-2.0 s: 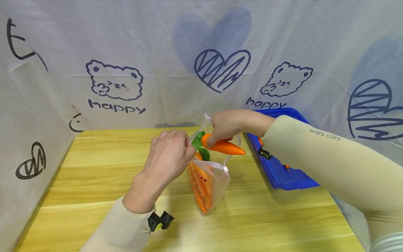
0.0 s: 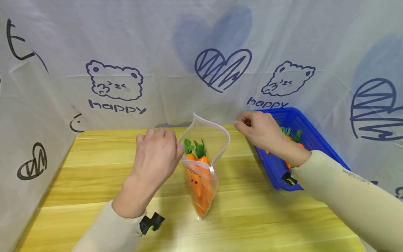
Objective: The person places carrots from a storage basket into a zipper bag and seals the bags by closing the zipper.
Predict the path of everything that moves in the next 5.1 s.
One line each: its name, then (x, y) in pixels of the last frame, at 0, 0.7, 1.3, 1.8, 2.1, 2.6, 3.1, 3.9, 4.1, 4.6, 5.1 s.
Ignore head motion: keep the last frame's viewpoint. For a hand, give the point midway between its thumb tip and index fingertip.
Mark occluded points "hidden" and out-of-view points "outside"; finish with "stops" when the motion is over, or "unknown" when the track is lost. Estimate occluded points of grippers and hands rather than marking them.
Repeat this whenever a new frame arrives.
toy carrot with spiky green stalks: (285, 145) (285, 145) (285, 145) (281, 147) (281, 148) (287, 145) (286, 125) (280, 120) (274, 120) (263, 123) (247, 132)
left hand: (170, 147) (172, 149) (173, 148) (174, 148) (174, 149) (175, 149) (178, 149) (177, 149) (175, 149) (176, 149) (178, 150)
right hand: (235, 126) (280, 127) (287, 143) (278, 147) (276, 147) (279, 143) (281, 130) (276, 126) (272, 126) (261, 129) (246, 138)

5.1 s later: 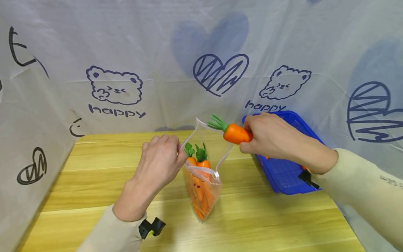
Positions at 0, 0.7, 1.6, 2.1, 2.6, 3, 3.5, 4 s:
clear zipper bag: (205, 172) (210, 177) (205, 178) (201, 180) (193, 176) (189, 165) stops
toy carrot with spiky green stalks: (239, 135) (218, 149) (206, 161) (201, 176) (196, 176) (188, 161) stops
left hand: (177, 153) (186, 154) (187, 159) (183, 155) (168, 148) (166, 148) (161, 145) (156, 145)
right hand: (244, 141) (212, 147) (196, 155) (200, 156) (219, 145) (210, 145) (206, 141) (208, 140)

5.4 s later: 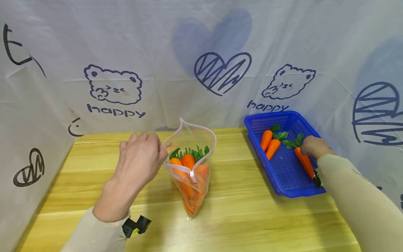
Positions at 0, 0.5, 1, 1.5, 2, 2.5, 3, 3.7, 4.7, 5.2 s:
clear zipper bag: (191, 169) (191, 169) (192, 168) (193, 169) (193, 170) (193, 170) (193, 170) (194, 170) (196, 174) (198, 177)
toy carrot with long leaves: (305, 161) (303, 158) (293, 153) (295, 152) (298, 135) (292, 129) (291, 126) (268, 134) (222, 152) (200, 158)
left hand: (159, 149) (160, 151) (161, 151) (162, 152) (162, 152) (163, 152) (165, 150) (166, 150) (171, 150) (175, 152)

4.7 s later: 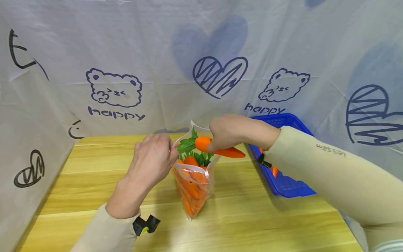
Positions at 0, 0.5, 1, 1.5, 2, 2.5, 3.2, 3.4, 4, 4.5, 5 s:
toy carrot with long leaves: (219, 148) (198, 154) (188, 159) (186, 162) stops
toy carrot with broad leaves: (275, 170) (275, 170) (275, 170) (275, 170) (275, 170) (275, 170) (275, 170) (275, 170) (274, 160) (287, 157) (287, 158)
left hand: (171, 150) (174, 152) (170, 151) (160, 151) stops
right hand: (214, 147) (197, 151) (195, 152) (216, 140) (214, 138) (230, 134) (268, 136) (271, 141) (272, 156) (281, 152) (279, 155)

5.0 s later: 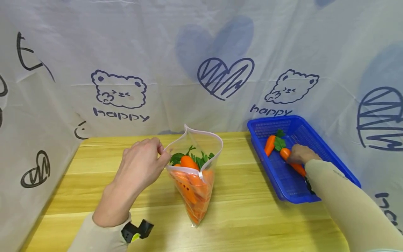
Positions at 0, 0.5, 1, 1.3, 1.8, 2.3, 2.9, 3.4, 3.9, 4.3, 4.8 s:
toy carrot with long leaves: (191, 166) (191, 166) (192, 166) (192, 166) (193, 166) (192, 167) (191, 166) (191, 165) (186, 165) (182, 164) (186, 166)
toy carrot with broad leaves: (294, 162) (292, 144) (296, 137) (295, 138) (289, 139) hidden (230, 160) (201, 160) (195, 166) (188, 166) (192, 168)
right hand: (285, 158) (287, 146) (289, 141) (288, 141) (283, 141) (265, 140) (220, 150) (198, 152) (198, 152) (218, 142) (222, 143)

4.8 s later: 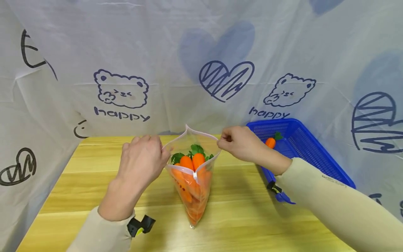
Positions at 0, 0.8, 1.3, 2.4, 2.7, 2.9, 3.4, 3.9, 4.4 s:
toy carrot with dark leaves: (270, 143) (270, 143) (270, 145) (275, 159) (284, 162) (284, 161) (282, 159) (284, 155) (283, 140)
right hand: (223, 143) (271, 136) (268, 148) (273, 165) (279, 160) (277, 156) (275, 156) (276, 152) (277, 144)

